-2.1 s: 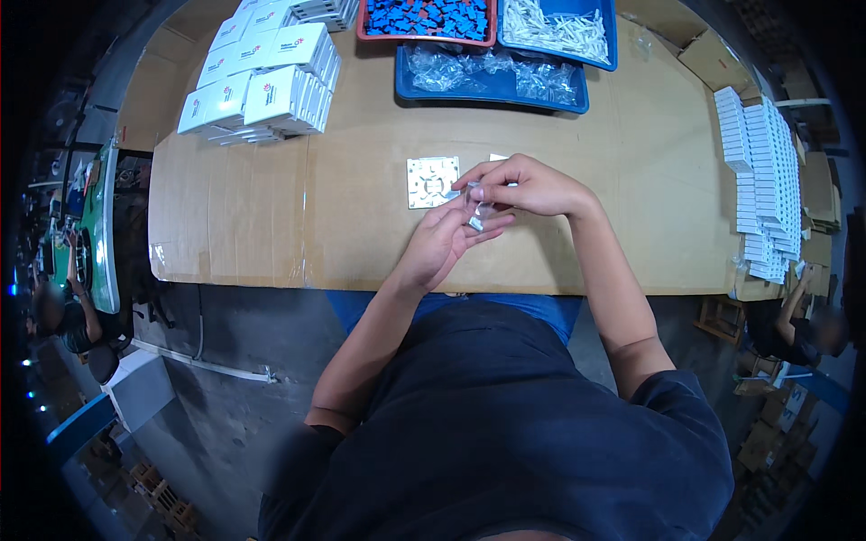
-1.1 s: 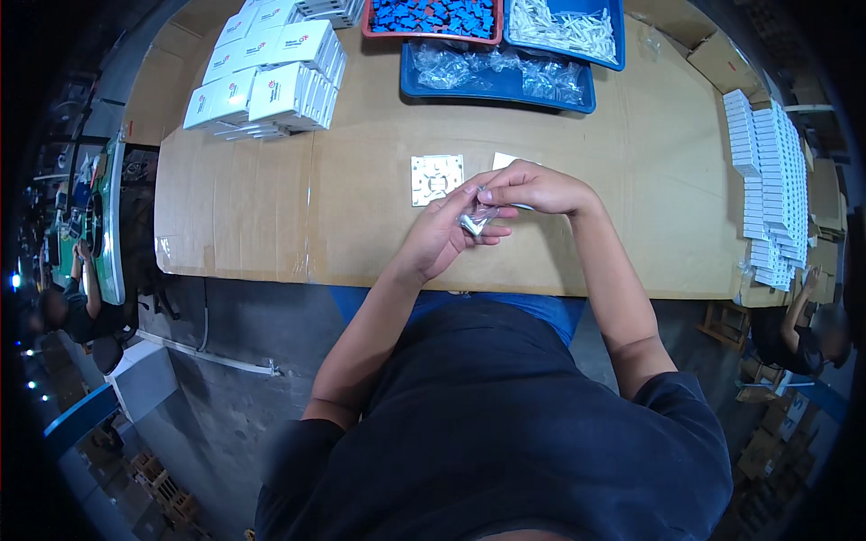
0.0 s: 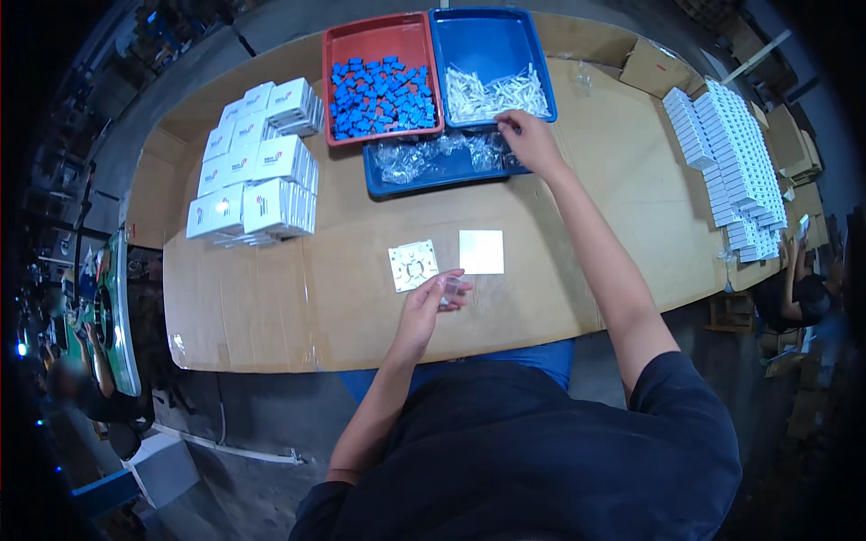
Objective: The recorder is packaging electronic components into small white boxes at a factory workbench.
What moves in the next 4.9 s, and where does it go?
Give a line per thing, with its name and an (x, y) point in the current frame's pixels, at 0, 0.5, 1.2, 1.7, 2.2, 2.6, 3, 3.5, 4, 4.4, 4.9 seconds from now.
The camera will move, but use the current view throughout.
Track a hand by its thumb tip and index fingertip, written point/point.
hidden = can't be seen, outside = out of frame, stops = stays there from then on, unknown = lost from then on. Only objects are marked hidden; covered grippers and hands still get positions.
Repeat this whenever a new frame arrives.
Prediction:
small clear plastic bag of parts: (452, 291) (433, 299) (445, 281) (419, 266) (433, 269) (430, 271) (439, 262) (429, 260) (433, 260) (434, 263) (438, 265)
thin white plastic sleeve: hidden (509, 85) (540, 90) (455, 224) (436, 247) hidden hidden hidden hidden hidden hidden
left hand: (440, 278)/(461, 273) (424, 286)/(445, 278) (431, 271)/(451, 262) (397, 255)/(428, 249) (413, 256)/(442, 252) (412, 255)/(438, 252) (430, 261)/(450, 259) (414, 257)/(420, 250) (415, 255)/(421, 250) (417, 259)/(421, 252) (424, 260)/(424, 252)
right hand: (498, 129)/(493, 125) (509, 90)/(507, 87) (549, 93)/(540, 91) (471, 220)/(467, 218) (442, 246)/(437, 244) (440, 263)/(440, 263) (441, 252)/(437, 246) (437, 251)/(432, 237) (441, 248)/(438, 244) (443, 253)/(439, 247) (439, 256)/(435, 249)

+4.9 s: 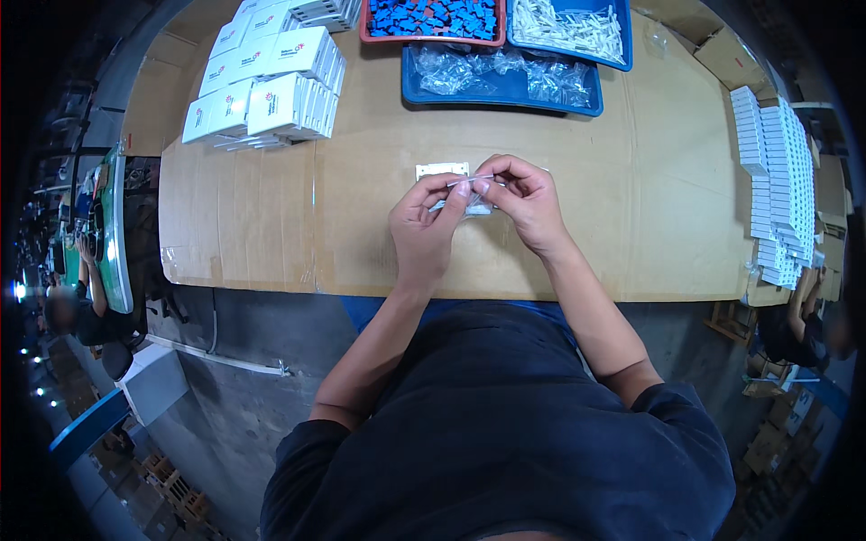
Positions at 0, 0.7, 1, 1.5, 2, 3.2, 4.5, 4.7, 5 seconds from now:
small clear plastic bag of parts: (476, 197) (477, 199) (475, 192) (478, 195) (477, 190) (451, 187) stops
left hand: (461, 189)/(462, 179) (462, 187)/(467, 183) (454, 177)/(467, 177) (450, 186)/(458, 185) (457, 191)/(457, 183) (445, 199)/(446, 170) (436, 199)/(438, 191) (433, 200)/(438, 194) (436, 211)/(441, 201)
right hand: (479, 186)/(476, 178) (488, 189)/(483, 185) (493, 181)/(482, 179) (494, 186)/(482, 164) (479, 200)/(473, 177) (469, 189)/(465, 170) (463, 198)/(464, 192) (465, 197)/(467, 194) (467, 197)/(470, 195)

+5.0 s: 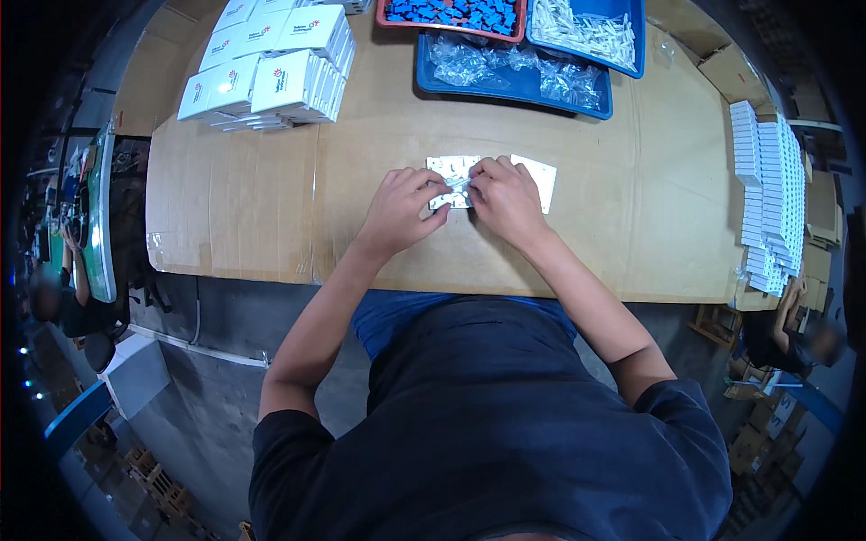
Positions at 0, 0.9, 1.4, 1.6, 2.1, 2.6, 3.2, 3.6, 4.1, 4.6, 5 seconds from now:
small blue connector: hidden hidden hidden outside outside outside (554, 61) (455, 163) stops
left hand: (442, 204)/(448, 194) (456, 209)/(437, 159) (457, 209)/(439, 161) (458, 208)/(439, 162) (456, 208)/(439, 163) (453, 205)/(436, 160) (454, 206)/(437, 155) stops
right hand: (474, 191)/(477, 190) (513, 46)/(511, 40) outside outside outside (608, 6)/outside (554, 88)/(560, 58) (461, 172)/(460, 156) (452, 174)/(447, 160) (452, 175)/(447, 161) (443, 190)/(449, 161)

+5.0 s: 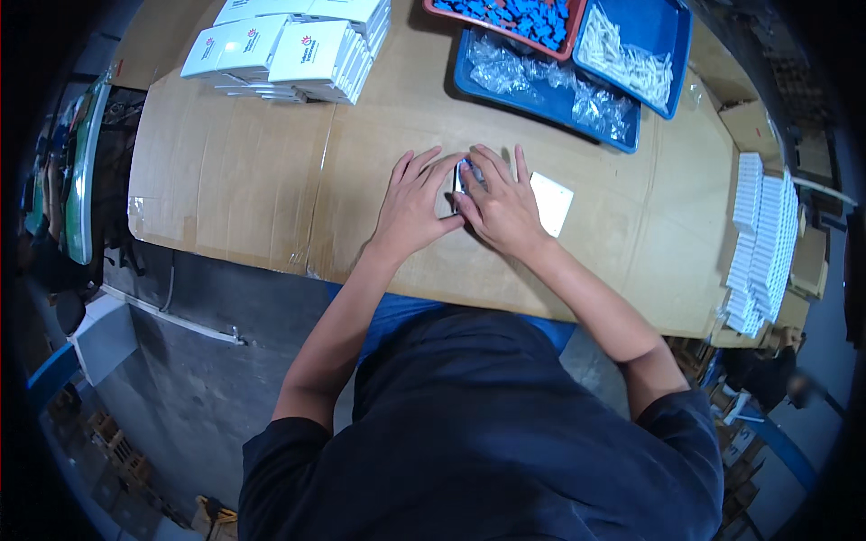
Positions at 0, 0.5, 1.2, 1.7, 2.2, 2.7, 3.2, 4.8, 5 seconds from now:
small clear plastic bag of parts: (481, 190) (481, 190) (445, 193) (464, 214) (491, 226) (493, 236) (487, 243) hidden hidden
white square plastic box base: (468, 187) (468, 173) (438, 191) (458, 210) (479, 221) (486, 229) (483, 237) (473, 243) (466, 245)
white square lid with logo: (549, 203) (545, 209) (548, 188) (555, 190) (593, 185) (511, 201) (497, 218) (496, 236) (502, 252)
small blue connector: (468, 168) (483, 153) (468, 200) (486, 235) (507, 251) (513, 255) (510, 257) hidden hidden
left hand: (462, 215)/(461, 157) (450, 216)/(434, 158) (436, 189)/(429, 148) (432, 185)/(482, 181) (460, 193)/(516, 203) (464, 200)/(514, 203) (464, 202)/(509, 204) (465, 205)/(505, 208) (459, 207)/(503, 212)
right hand: (457, 199)/(466, 169) (541, 214)/(545, 183) (572, 187)/(565, 183) (544, 203)/(560, 170) (628, 173)/(579, 146) (518, 210)/(497, 188) (499, 227)/(483, 204) (487, 246)/(477, 217) (491, 279)/(485, 219)

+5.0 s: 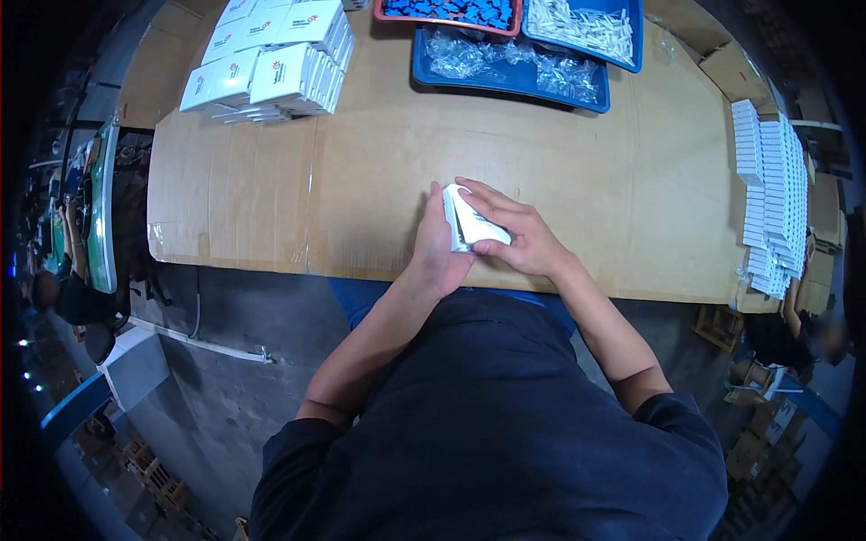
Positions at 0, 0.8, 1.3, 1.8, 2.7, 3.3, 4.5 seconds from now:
white square plastic box base: (457, 227) (501, 194) (478, 171) (501, 175) (496, 190) (489, 182) (481, 195)
white square lid with logo: (478, 219) (502, 212) (482, 186) (503, 194) (497, 204) (491, 194) (480, 209)
left hand: (437, 187)/(483, 186) (496, 215)/(499, 182) (468, 189)/(475, 165) (490, 200)/(478, 144) (489, 215)/(488, 173) (481, 209)/(472, 172) (481, 220)/(471, 182)
right hand: (473, 249)/(460, 193) (524, 205)/(517, 175) (504, 201)/(502, 175) (505, 195)/(514, 158) (509, 216)/(510, 178) (503, 205)/(503, 160) (487, 218)/(493, 184)

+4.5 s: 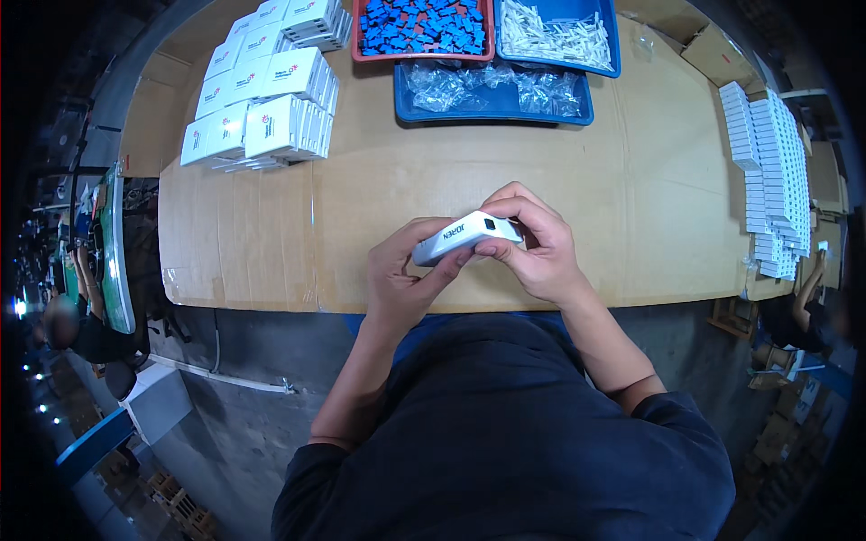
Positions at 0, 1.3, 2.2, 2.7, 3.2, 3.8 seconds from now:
white square plastic box base: (468, 231) (465, 221) (480, 232) (471, 225) (507, 202) (635, 203)
white square lid with logo: (468, 245) (466, 237) (480, 243) (489, 219) (497, 198) (632, 197)
left hand: (471, 255)/(458, 220) (448, 236)/(454, 210) (468, 247)/(461, 224) (448, 217)/(453, 199) (464, 224)/(472, 203) (536, 232)/(541, 222)
right hand: (475, 253)/(479, 220) (491, 246)/(485, 221) (479, 251)/(476, 226) (468, 239)/(494, 183) (530, 178)/(501, 186) (623, 205)/(660, 184)

